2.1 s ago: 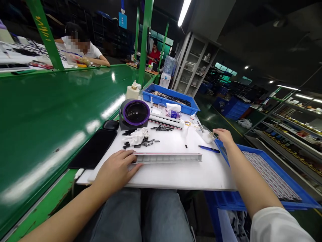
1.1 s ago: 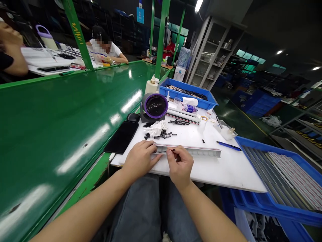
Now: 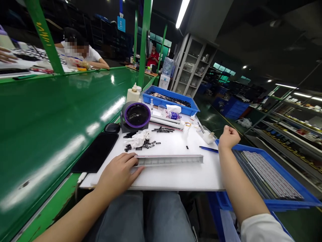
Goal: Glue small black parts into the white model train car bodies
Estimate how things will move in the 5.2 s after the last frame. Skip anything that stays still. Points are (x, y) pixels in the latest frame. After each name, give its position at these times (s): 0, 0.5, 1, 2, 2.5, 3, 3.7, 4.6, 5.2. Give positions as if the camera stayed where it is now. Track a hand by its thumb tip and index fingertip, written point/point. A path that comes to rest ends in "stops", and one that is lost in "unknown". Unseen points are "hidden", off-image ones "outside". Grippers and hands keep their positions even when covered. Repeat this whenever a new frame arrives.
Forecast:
white train car body with red stripe: (164, 160) (164, 160) (164, 161) (165, 160) (144, 147) (152, 152) (139, 158) (137, 165) (138, 163)
thin metal applicator rod: (199, 142) (218, 134) hidden hidden hidden hidden hidden hidden hidden
small black rectangular part: (187, 147) (187, 147) (187, 147) (187, 147) (187, 147) (187, 147) (187, 146) (183, 149) (180, 152)
left hand: (142, 166)/(138, 165) (143, 166)/(138, 165) (141, 169)/(137, 164) (132, 165)/(130, 166) (116, 152)/(109, 143) (149, 165)/(153, 154) (169, 156)/(170, 154) (171, 159)/(171, 159) (170, 158)/(170, 160)
right hand: (229, 124)/(227, 127) (217, 132)/(220, 132) (193, 166)/(193, 154) (193, 165)/(194, 155) (175, 152)/(176, 144) (169, 162)/(171, 154) (191, 148)/(190, 148) unknown

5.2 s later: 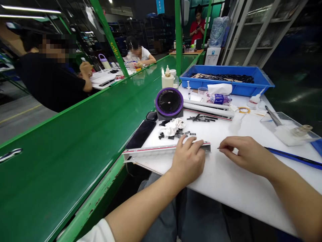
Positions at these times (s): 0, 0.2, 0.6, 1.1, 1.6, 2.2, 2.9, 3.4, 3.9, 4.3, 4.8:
white train car body with red stripe: (165, 151) (161, 152) (159, 153) stops
small white glue bottle: (235, 125) (235, 125) (235, 125) (235, 125) (245, 118) (242, 118) (258, 124) (246, 138) (241, 138) stops
small black rectangular part: (219, 149) (207, 148) (205, 147) (206, 146) (206, 141) (206, 142) (206, 143) stops
left hand: (203, 154)/(202, 156) (204, 152)/(203, 151) (203, 151)/(205, 148) stops
right hand: (222, 151)/(219, 154) (214, 152)/(211, 153) (210, 150)/(205, 152) (229, 138)/(224, 137) (240, 125)/(250, 108) (239, 121)/(238, 113) (264, 116)/(250, 125) (237, 133)/(228, 138) (231, 133)/(224, 139) stops

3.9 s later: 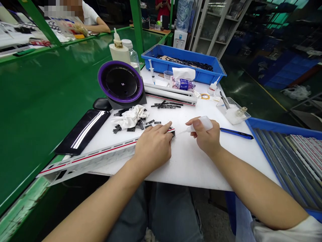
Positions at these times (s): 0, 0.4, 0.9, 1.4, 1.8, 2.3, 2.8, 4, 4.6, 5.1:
white train car body with red stripe: (108, 157) (107, 157) (108, 156) (108, 155) (108, 155) (105, 155) (104, 154) (107, 151) (106, 152) (110, 150)
small white glue bottle: (201, 124) (200, 124) (201, 123) (202, 123) (209, 121) (236, 97) (204, 109) stops
right hand: (192, 120)/(187, 126) (192, 119)/(187, 127) (192, 118)/(188, 126) (193, 118)/(189, 127) (201, 115)/(194, 122) (234, 97)/(223, 99) (199, 113)/(201, 107) unknown

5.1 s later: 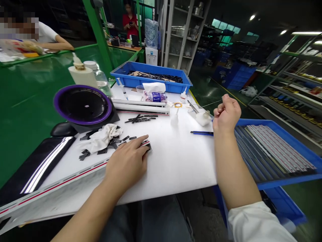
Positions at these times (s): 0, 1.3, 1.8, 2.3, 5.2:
white train car body with red stripe: (75, 183) (68, 185) (70, 186) (70, 184) hidden
thin metal applicator rod: hidden (161, 137) (153, 141) (155, 140) hidden
right hand: (224, 96)/(224, 102) (168, 124)/(172, 126) (152, 138)/(157, 137) (154, 135)/(159, 136) outside

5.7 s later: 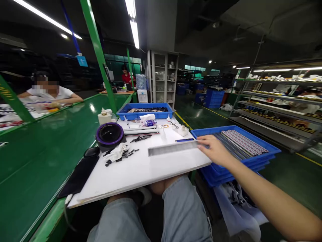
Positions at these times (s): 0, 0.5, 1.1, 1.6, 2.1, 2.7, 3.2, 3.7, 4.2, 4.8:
white train car body with red stripe: (175, 147) (153, 155) (147, 155) (150, 153) stops
black plastic strip of parts: hidden hidden hidden (146, 134) (148, 135) (150, 136) (153, 135) (148, 137) (147, 136) (150, 133)
right hand: (199, 145)/(196, 142) (168, 147)/(172, 152) (162, 148)/(166, 151) (156, 131)/(158, 133) (152, 132)/(154, 138) (151, 131)/(151, 135) (152, 130)/(153, 135) (155, 127)/(156, 132) (154, 135)/(155, 135) (153, 130)/(153, 134)

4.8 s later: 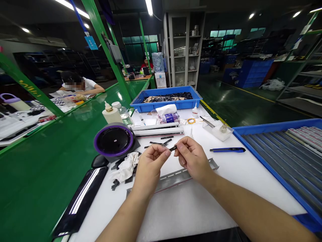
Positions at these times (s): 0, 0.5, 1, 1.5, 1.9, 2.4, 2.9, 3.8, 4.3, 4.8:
white train car body with red stripe: (172, 179) (172, 179) (172, 179) (172, 179) (172, 179) (145, 192) (128, 203) (127, 202) stops
black plastic strip of parts: (172, 149) (177, 153) (176, 152) (142, 160) hidden hidden hidden hidden hidden hidden
small black rectangular part: hidden hidden hidden (186, 136) (183, 136) (179, 142) (180, 177) (177, 167) stops
left hand: (171, 151)/(164, 151) (174, 157)/(177, 157) (173, 155)/(173, 154) (143, 158)/(144, 162) (173, 169)/(171, 164) (138, 200)/(145, 184) (155, 197)/(164, 178) (169, 179)/(177, 171) (172, 175)/(177, 170) (172, 173)/(177, 169)
right hand: (178, 144)/(177, 149) (179, 145)/(185, 150) (178, 148)/(181, 154) (188, 130)/(190, 136) (185, 135)/(187, 137) (181, 143)/(178, 144) (184, 180)/(181, 185) (195, 163)/(188, 159) (194, 134)/(196, 125) (189, 142)/(187, 135)

